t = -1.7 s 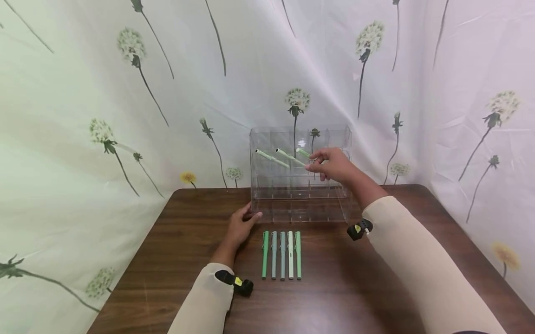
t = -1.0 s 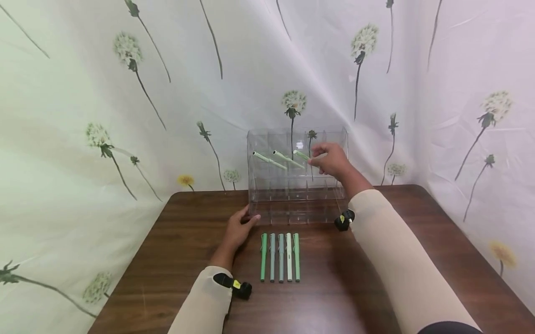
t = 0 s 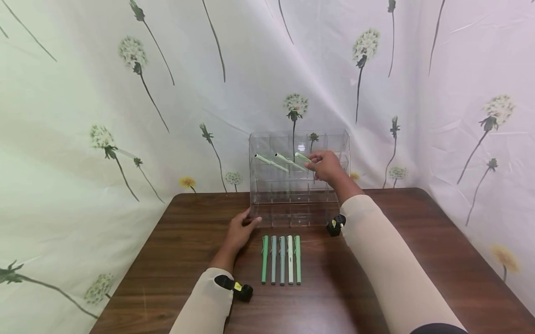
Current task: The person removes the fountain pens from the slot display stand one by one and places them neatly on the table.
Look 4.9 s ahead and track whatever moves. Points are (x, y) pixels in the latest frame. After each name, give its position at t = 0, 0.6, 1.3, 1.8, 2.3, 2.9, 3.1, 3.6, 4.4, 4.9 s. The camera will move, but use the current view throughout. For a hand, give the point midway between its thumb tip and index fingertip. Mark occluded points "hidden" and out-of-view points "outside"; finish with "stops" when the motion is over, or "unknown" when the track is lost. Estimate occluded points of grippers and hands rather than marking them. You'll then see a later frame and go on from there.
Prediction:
light green fountain pen: (310, 161) (309, 156) (311, 143) (310, 154) (313, 178) (313, 193) (312, 195) (315, 210) (312, 233) (311, 244)
right hand: (295, 162) (294, 155) (293, 142) (294, 156) (299, 178) (296, 188) (295, 191) (299, 190) (297, 216) (296, 228)

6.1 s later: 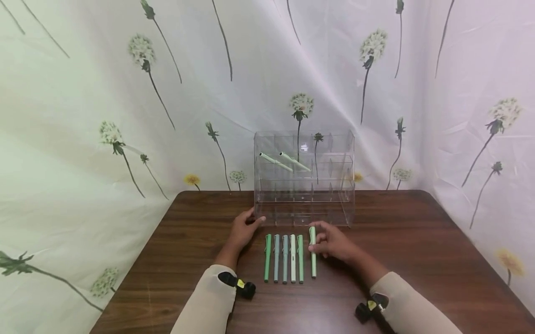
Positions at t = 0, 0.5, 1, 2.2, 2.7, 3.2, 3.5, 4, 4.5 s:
right hand: (298, 237) (298, 237) (297, 239) (294, 244) (295, 243) (296, 241) (296, 239) (297, 231) (295, 217)

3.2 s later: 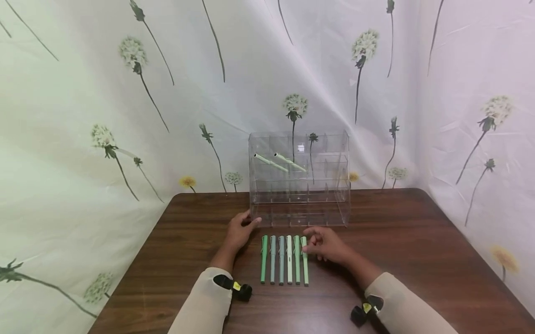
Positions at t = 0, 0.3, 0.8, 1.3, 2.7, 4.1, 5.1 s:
right hand: (292, 241) (292, 239) (293, 231) (290, 218) (285, 175) (278, 161) (273, 160)

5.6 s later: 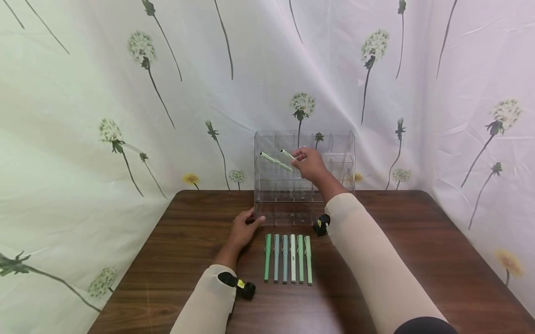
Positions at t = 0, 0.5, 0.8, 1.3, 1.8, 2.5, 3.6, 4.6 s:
pale mint fountain pen: (296, 160) (297, 155) (298, 149) (299, 143) (302, 149) (307, 176) (319, 213) (323, 235)
right hand: (281, 160) (282, 154) (283, 147) (285, 139) (291, 145) (290, 172) (298, 193) (305, 215)

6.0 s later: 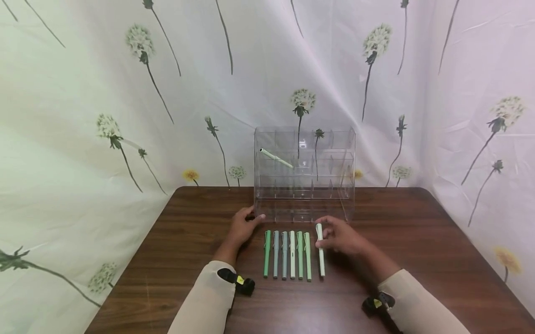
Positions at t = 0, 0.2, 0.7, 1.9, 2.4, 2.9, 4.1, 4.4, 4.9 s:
right hand: (305, 233) (304, 236) (303, 237) (301, 241) (301, 240) (302, 234) (303, 212) (301, 200) (297, 180)

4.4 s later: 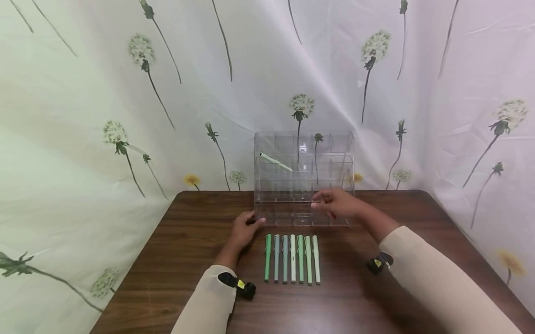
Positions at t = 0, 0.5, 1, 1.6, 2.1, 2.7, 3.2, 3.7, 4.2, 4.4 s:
right hand: (301, 203) (296, 183) (294, 164) (283, 152) (269, 155) (263, 162) (260, 161) (257, 161) (259, 158) (261, 152)

